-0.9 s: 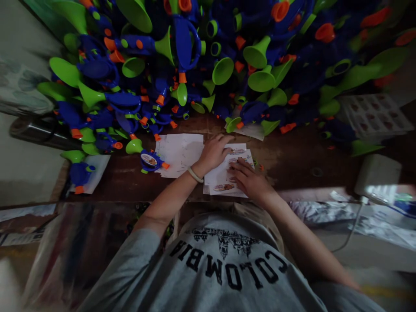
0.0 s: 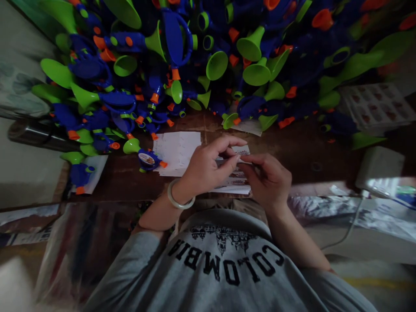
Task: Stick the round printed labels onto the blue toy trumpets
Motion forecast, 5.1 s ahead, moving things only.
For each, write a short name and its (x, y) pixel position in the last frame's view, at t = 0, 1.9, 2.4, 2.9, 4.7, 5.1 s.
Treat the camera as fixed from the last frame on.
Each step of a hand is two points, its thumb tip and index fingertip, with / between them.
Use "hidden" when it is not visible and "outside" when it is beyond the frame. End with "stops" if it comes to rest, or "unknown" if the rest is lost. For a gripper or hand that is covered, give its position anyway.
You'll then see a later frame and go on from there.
blue toy trumpet with green bell: (343, 127) (343, 127) (348, 126) (316, 141) (238, 174) (212, 163)
white label backing sheet: (233, 165) (220, 188) stops
oval printed label: hidden hidden hidden (361, 109) (244, 125) (240, 127)
oval printed label: hidden hidden hidden outside (268, 121) (261, 125)
left hand: (236, 157)/(245, 146) (243, 163)/(247, 155) (237, 192)/(247, 171) (243, 167)/(238, 145) (236, 196)/(231, 148) (208, 178)/(205, 134)
right hand: (241, 163)/(239, 161) (333, 135)/(401, 107) (369, 138)/(400, 105) (355, 142)/outside (256, 159)/(278, 118) (234, 160)/(271, 125)

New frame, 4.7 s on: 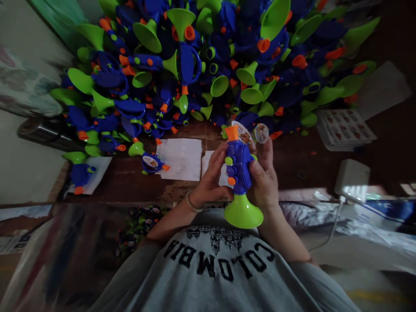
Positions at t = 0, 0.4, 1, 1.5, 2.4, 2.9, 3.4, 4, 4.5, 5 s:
blue toy trumpet with green bell: (239, 172) (220, 161) (216, 165) (213, 164) (212, 163) (208, 165) (211, 154) (218, 160) (218, 159) (213, 161)
oval printed label: (243, 134) (240, 136) (225, 171) (220, 169) (219, 166) (213, 167) hidden hidden hidden hidden
oval printed label: (261, 133) (256, 136) (253, 130) (244, 132) (255, 127) (277, 112) (247, 140) (220, 166) (219, 165) (213, 166)
left hand: (235, 194)/(231, 154) (215, 175)/(210, 140) (220, 189)/(211, 149) (223, 183)/(212, 151) (219, 178)/(210, 153) (213, 174)/(206, 151) (227, 183)/(207, 146) (217, 181)/(212, 149) (216, 173)/(212, 150) (207, 176)/(205, 155)
right hand: (252, 162)/(269, 131) (234, 163)/(263, 136) (231, 166)/(270, 135) (227, 165)/(261, 134) (225, 162)/(263, 134) (226, 157)/(270, 124) unknown

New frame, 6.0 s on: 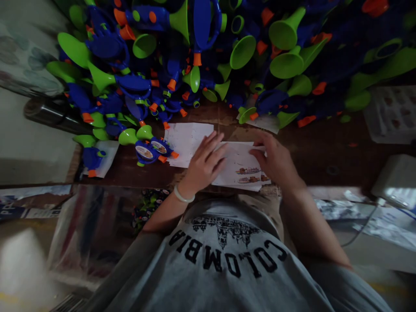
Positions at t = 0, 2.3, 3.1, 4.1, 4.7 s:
blue toy trumpet with green bell: hidden hidden hidden (327, 106) (286, 123)
white label backing sheet: (239, 164) (230, 160) (197, 144) (189, 145) (189, 145)
left hand: (224, 160)/(231, 143) (214, 136)/(215, 131) (205, 153)/(210, 144) (200, 159)/(204, 144) (245, 163)/(244, 133)

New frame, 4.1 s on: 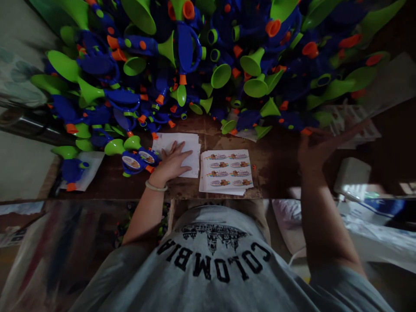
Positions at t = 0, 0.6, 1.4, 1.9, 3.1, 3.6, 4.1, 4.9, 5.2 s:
blue toy trumpet with green bell: (291, 120) (258, 133) (214, 166) (213, 165) (211, 164) (208, 164) (206, 155) (205, 159) (204, 159)
oval printed label: hidden (315, 111) (226, 171) (225, 169) (220, 167) (215, 166) hidden hidden hidden
oval printed label: hidden (373, 109) (265, 132) (261, 133) (269, 126) (287, 118) (224, 142) (205, 167) (205, 166)
left hand: (188, 167)/(192, 153) (227, 168)/(226, 142) (220, 182)/(213, 149) (225, 181)/(213, 150) (219, 177)/(209, 154) (212, 174)/(199, 148) (225, 192)/(208, 150) (206, 179)/(202, 157) (207, 175)/(203, 158)
right hand: (298, 134)/(361, 116) (284, 148)/(376, 115) (239, 165)/(286, 129) (236, 163)/(283, 128) (230, 158)/(280, 128) (227, 159)/(284, 120) (209, 180)/(231, 150) (220, 160)/(224, 156) (219, 161)/(222, 157)

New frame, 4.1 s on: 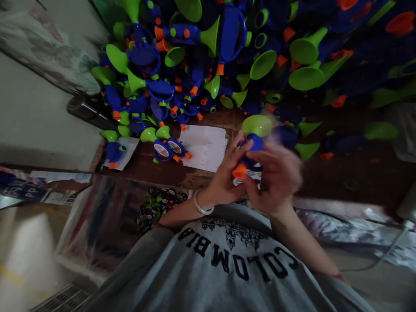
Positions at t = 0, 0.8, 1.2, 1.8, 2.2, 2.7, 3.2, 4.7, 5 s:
blue toy trumpet with green bell: (250, 147) (250, 153) (250, 152) (247, 151) (182, 129) (185, 141) stops
sheet of printed labels: (267, 182) (267, 182) (267, 182) (267, 182) (267, 182) (254, 167) (263, 169) (270, 157) (263, 161)
oval printed label: (276, 134) (249, 160) (249, 160) (245, 157) (222, 150) (203, 144) (188, 140) stops
left hand: (259, 192)/(245, 145) (241, 174)/(238, 150) (242, 170)/(239, 152) (239, 169)/(237, 157) (194, 149)/(201, 139) (205, 158)/(206, 148) (236, 153)/(240, 155) (249, 174)/(252, 173) (241, 173)/(248, 165)
right hand: (240, 176)/(275, 146) (258, 156)/(262, 153) (257, 157)/(260, 153) (257, 150)/(300, 122) (250, 174)/(249, 162) (255, 183)/(249, 183) (277, 189)/(264, 192) (253, 173)/(251, 169) (254, 168)/(248, 170)

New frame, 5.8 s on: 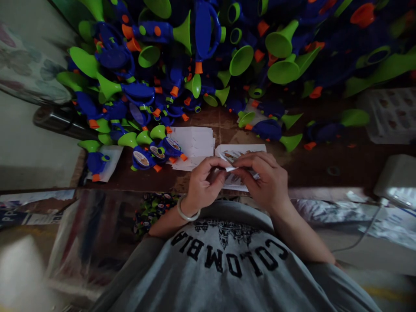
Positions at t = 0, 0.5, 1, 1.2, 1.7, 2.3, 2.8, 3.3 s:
blue toy trumpet with green bell: (270, 131) (270, 131) (270, 131) (270, 131) (270, 131) (270, 131) (277, 150) (234, 153)
sheet of printed labels: (235, 164) (231, 160) (233, 164) (236, 164) (244, 164) (243, 162) (252, 174) (252, 174)
oval printed label: hidden (220, 219) (234, 143) (249, 135) (281, 120) (313, 104) outside (354, 118)
oval printed label: hidden hidden hidden hidden (239, 164) (307, 114) (308, 137) (270, 161)
left hand: (225, 172)/(228, 166) (209, 149)/(204, 150) (220, 161)/(216, 161) (224, 159)/(218, 161) (234, 164)/(225, 161) (221, 150)/(229, 147) (259, 167)/(259, 142) (242, 169)/(237, 140)
right hand: (233, 166)/(232, 167) (231, 212)/(223, 216) (234, 171)/(243, 147) (239, 169)/(241, 160) (246, 166)/(252, 154) (304, 143)/(296, 130) (292, 158)/(376, 149) (282, 173)/(369, 139)

